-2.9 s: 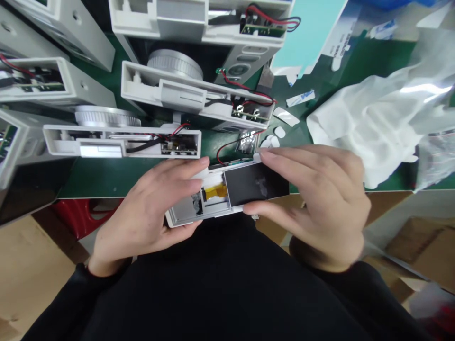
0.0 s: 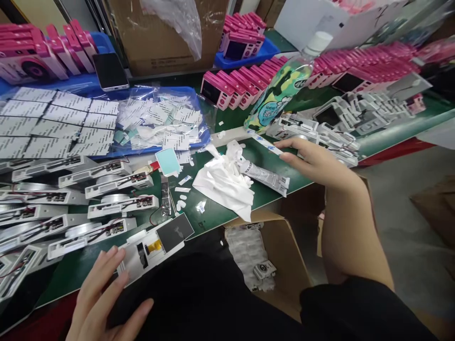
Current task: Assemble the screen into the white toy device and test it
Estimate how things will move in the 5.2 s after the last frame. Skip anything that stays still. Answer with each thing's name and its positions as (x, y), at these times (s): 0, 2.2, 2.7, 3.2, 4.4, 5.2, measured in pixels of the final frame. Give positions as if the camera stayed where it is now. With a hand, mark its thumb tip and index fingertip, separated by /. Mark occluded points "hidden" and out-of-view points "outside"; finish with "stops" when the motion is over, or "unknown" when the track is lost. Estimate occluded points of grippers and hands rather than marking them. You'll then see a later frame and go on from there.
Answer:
black screen with ribbon cable: (175, 232) (175, 232) (175, 232) (175, 233) (176, 224) (178, 223)
roll of double-sided tape: (269, 145) hidden (69, 297) (73, 296) (74, 299) (79, 300)
small piece of tape: hidden (149, 272) (126, 265) (126, 264) (125, 273) (126, 264)
right hand: (278, 153)/(271, 151) (155, 261)/(149, 269) (137, 260)/(125, 257) (136, 262)/(124, 256) (128, 278)/(120, 275) (128, 266)/(124, 265)

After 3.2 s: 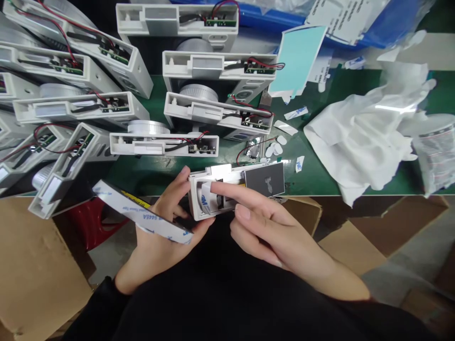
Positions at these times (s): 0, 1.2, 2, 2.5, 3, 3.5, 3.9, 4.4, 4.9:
black screen with ribbon cable: (264, 180) (265, 169) (270, 168) (272, 167) (271, 167) (272, 168) stops
roll of double-sided tape: (142, 212) (142, 215) (145, 216) (148, 213) (149, 212) (150, 212) (152, 211) stops
small piece of tape: (207, 198) (227, 217) (214, 200) (216, 196) (220, 195) (217, 192) (217, 194) (223, 200) (218, 197)
left hand: (211, 217)/(197, 179) (213, 217)/(201, 189) (207, 212)/(196, 182) (210, 214)/(198, 179) (214, 214)/(196, 177) (214, 214)/(196, 173) (213, 214)/(192, 169) (217, 211)/(207, 174) (217, 212)/(203, 174)
right hand: (231, 203)/(199, 185) (228, 223)/(225, 218) (214, 203)/(214, 201) (215, 196)/(215, 194) (217, 196)/(219, 195) (217, 191)/(217, 191) (215, 195)/(216, 194) (221, 201)/(221, 201) (216, 197)/(216, 197)

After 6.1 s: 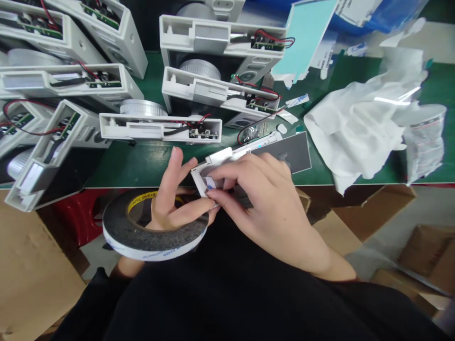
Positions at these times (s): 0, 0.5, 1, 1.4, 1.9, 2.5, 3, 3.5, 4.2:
white toy device: (224, 169) (225, 169) (224, 168) (224, 168) (226, 169) (225, 174) (224, 173) (234, 171) (234, 171)
roll of double-sided tape: (156, 224) (157, 221) (158, 220) (157, 219) (157, 219) (150, 213) (152, 210) (146, 214) (147, 237)
small piece of tape: (210, 184) (209, 185) (209, 182) (210, 183) (211, 184) (210, 188) (210, 186) (223, 184) (223, 184)
left hand: (213, 211)/(219, 210) (213, 200)/(216, 201) (212, 202)/(211, 205) (215, 202)/(213, 205) (210, 201)/(214, 201) (211, 200)/(204, 200) (211, 201)/(206, 197) (212, 215)/(198, 190) (195, 228)/(204, 219)
right hand: (212, 185)/(211, 181) (214, 183)/(209, 180) (215, 174)/(209, 174) (217, 170)/(212, 169) (229, 180)/(212, 166) (246, 180)/(229, 168) (226, 206)/(219, 204) (252, 205)/(240, 201) (237, 288)/(212, 274)

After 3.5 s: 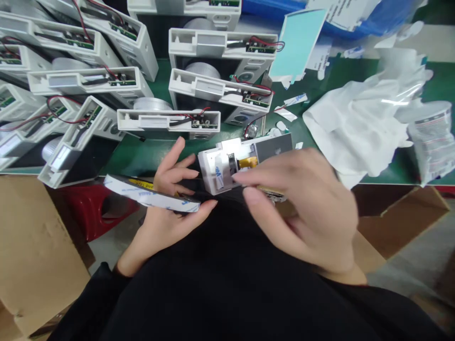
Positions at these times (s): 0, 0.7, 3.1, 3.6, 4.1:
roll of double-sided tape: (151, 194) (151, 217) hidden hidden (196, 227)
small piece of tape: (218, 173) (218, 173) (218, 173) (218, 173) (236, 163)
left hand: (212, 201)/(198, 175) (196, 213)/(204, 204) unknown
right hand: (245, 184)/(234, 181) (226, 245)/(204, 229) (259, 220)/(249, 216) (310, 204)/(306, 211) (291, 204)/(279, 168)

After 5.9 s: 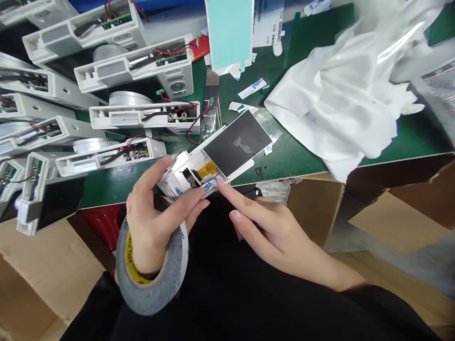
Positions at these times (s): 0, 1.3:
left hand: (197, 194)/(197, 191) (196, 193)/(208, 189)
right hand: (234, 211)/(213, 182) (240, 203)/(218, 180)

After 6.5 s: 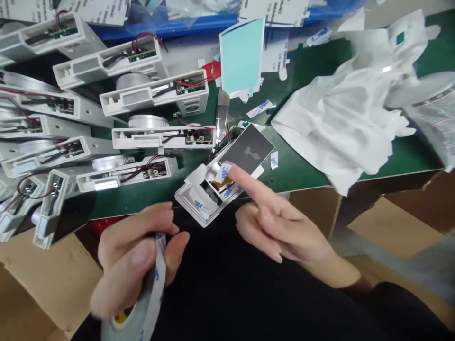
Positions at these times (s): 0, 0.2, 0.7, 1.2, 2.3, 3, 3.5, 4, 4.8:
white toy device: (215, 187) (215, 187) (219, 190) (218, 189) (217, 191) (224, 186) (224, 186) (207, 193) (191, 201)
black screen with ribbon cable: (247, 152) (247, 152) (240, 149) (240, 149) (243, 154) (247, 149) (247, 149) (248, 165) hidden
roll of double-sided tape: (135, 298) (142, 280) (150, 282) (149, 280) (152, 280) (371, 182) outside outside outside
small piece of tape: (198, 204) (198, 204) (204, 210) hidden (204, 213) hidden hidden (192, 207) hidden
small piece of tape: (228, 192) (228, 192) hidden hidden (229, 193) (240, 193) (240, 193) (222, 201) hidden
small piece of tape: (225, 172) (218, 173) (214, 177) (212, 177) (211, 176) (216, 173) (216, 173) (216, 178) hidden
left hand: (186, 231)/(168, 215) (209, 221)/(199, 177) (217, 214)/(199, 179) (206, 201)/(197, 181) (185, 204)/(205, 182) unknown
right hand: (248, 215)/(212, 171) (251, 221)/(211, 171) (244, 216)/(204, 176) (239, 227)/(204, 175) (254, 204)/(281, 133) (235, 314)/(202, 258) unknown

